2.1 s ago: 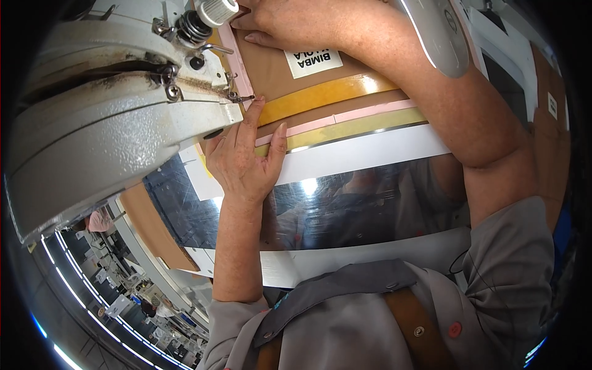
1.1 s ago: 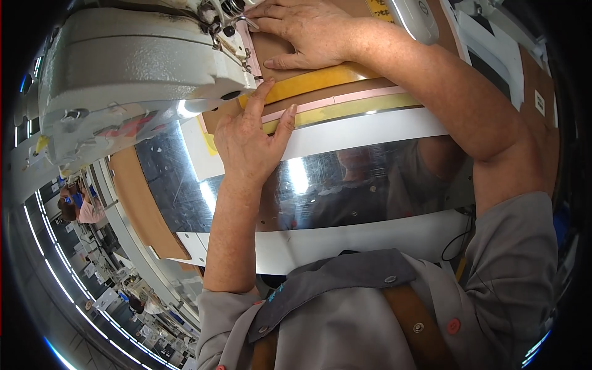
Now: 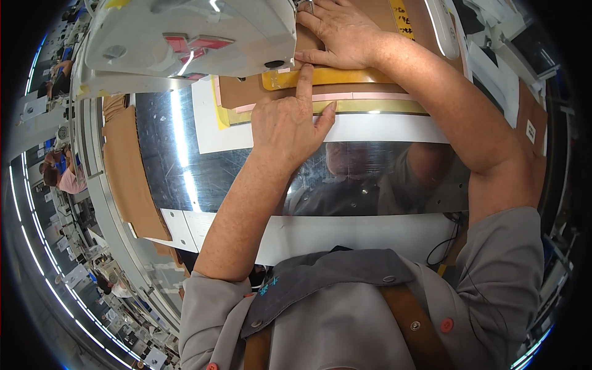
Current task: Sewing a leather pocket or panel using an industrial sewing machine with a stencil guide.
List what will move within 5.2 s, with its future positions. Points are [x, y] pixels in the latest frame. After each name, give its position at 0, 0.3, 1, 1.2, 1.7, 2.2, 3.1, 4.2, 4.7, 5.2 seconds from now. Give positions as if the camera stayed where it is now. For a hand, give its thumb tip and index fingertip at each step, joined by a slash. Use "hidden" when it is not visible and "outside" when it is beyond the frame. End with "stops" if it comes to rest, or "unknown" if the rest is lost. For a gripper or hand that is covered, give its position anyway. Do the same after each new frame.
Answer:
brown panel with labelled pocket: [344, 37] [346, 35] [347, 34] [346, 32] [349, 30] [346, 27] [347, 39] [350, 80] [352, 100] [351, 107]
yellow stencil guide frame: [340, 32] [338, 30] [338, 29] [337, 28] [339, 26] [335, 22] [338, 34] [342, 72] [343, 92] [343, 99]
left hand: [332, 104]/[303, 68] [330, 102]/[299, 68] [332, 102]/[303, 69] [331, 102]/[304, 69] [333, 99]/[305, 66] [332, 94]/[302, 62] [334, 110]/[305, 78] [328, 157]/[309, 115] [333, 176]/[313, 134] [327, 174]/[311, 143]
right hand: [302, 55]/[296, 10] [300, 53]/[299, 9] [304, 46]/[302, 11] [302, 48]/[302, 13] [303, 46]/[301, 8] [305, 44]/[303, 8] [302, 48]/[298, 16] [313, 74]/[303, 48] [313, 92]/[305, 69] [314, 101]/[302, 74]

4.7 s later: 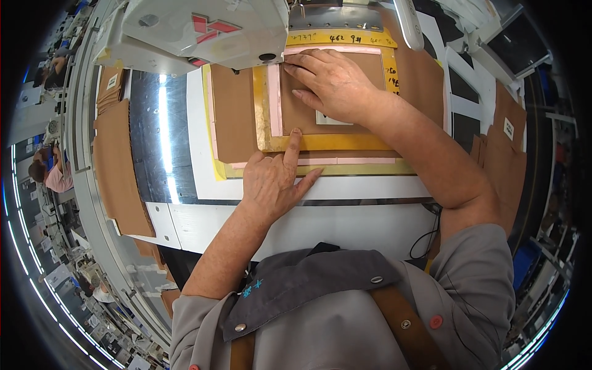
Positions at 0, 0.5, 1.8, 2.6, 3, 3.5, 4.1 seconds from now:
left hand: [315, 170]/[296, 128] [309, 167]/[295, 138] [326, 110]/[321, 73] [325, 112]/[319, 74] [327, 110]/[317, 73] [324, 109]/[321, 73] [322, 108]/[317, 74]
right hand: [298, 91]/[291, 70] [299, 99]/[288, 74] [348, 111]/[366, 78] [332, 108]/[334, 76] [344, 111]/[351, 75] stops

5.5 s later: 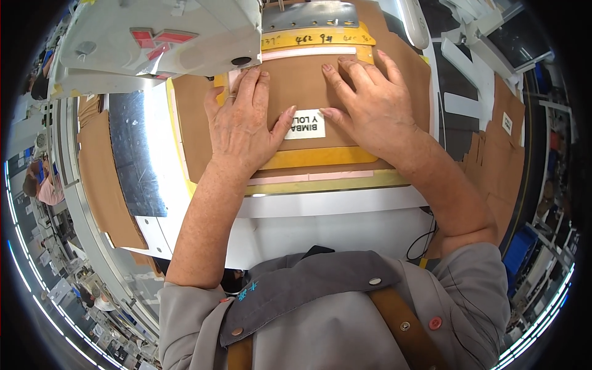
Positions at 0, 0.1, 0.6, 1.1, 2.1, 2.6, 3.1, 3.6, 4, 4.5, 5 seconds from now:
brown panel with labelled pocket: [302, 107] [298, 107] [277, 109] [257, 111] [232, 119] [227, 119] stops
yellow stencil guide frame: [298, 102] [294, 101] [274, 102] [254, 104] [225, 114] [220, 113] stops
left hand: [287, 108]/[263, 75] [283, 108]/[259, 77] [269, 112]/[259, 75] [270, 118]/[255, 74] [265, 110]/[267, 79] stops
right hand: [327, 112]/[330, 73] [323, 112]/[326, 71] [316, 114]/[326, 71] [302, 114]/[309, 70] [284, 117]/[275, 76] [281, 119]/[271, 79] [282, 117]/[273, 75] [282, 117]/[273, 78] [285, 154]/[284, 135] [287, 170]/[282, 150] [284, 166]/[282, 149]

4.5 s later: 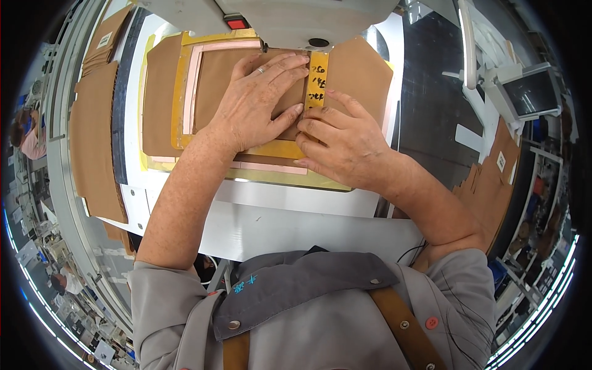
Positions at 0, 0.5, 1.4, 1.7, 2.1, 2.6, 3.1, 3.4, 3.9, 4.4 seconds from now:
brown panel with labelled pocket: [257, 97] [257, 95] [261, 68] [261, 58] [260, 46] [258, 43] [251, 42] [252, 38] [261, 35] [350, 37]
yellow stencil guide frame: [249, 92] [249, 89] [252, 61] [253, 52] [255, 41] [257, 33] [258, 30] [256, 29] [264, 24] [344, 36]
left hand: [293, 104]/[305, 71] [294, 102]/[303, 69] [292, 81]/[301, 63] [290, 94]/[299, 72] [298, 98]/[300, 77] [284, 81]/[293, 59] [260, 110]/[260, 79] [247, 177]/[242, 150] [246, 182]/[231, 151] [235, 179]/[223, 149]
right hand: [306, 163]/[307, 143] [303, 160]/[308, 142] [311, 124]/[311, 107] [310, 115]/[313, 98] [317, 102]/[319, 79] [324, 80]/[323, 57] [327, 76]/[322, 53] [325, 80]/[319, 56] [330, 80]/[327, 52] [413, 101]/[424, 85]

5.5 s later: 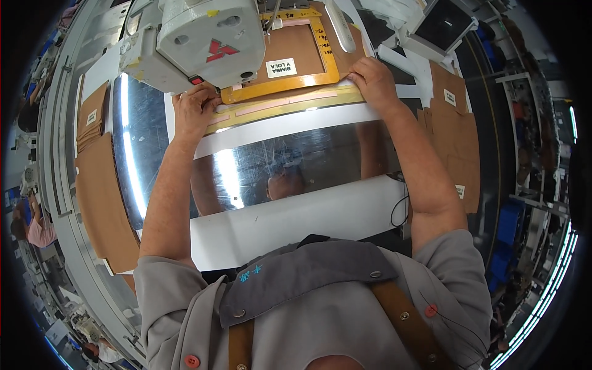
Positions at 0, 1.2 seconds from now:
brown panel with labelled pocket: [281, 59] [283, 170]
left hand: [219, 101]/[216, 100] [214, 222]/[195, 220]
right hand: [348, 76]/[351, 72] [362, 175]/[383, 165]

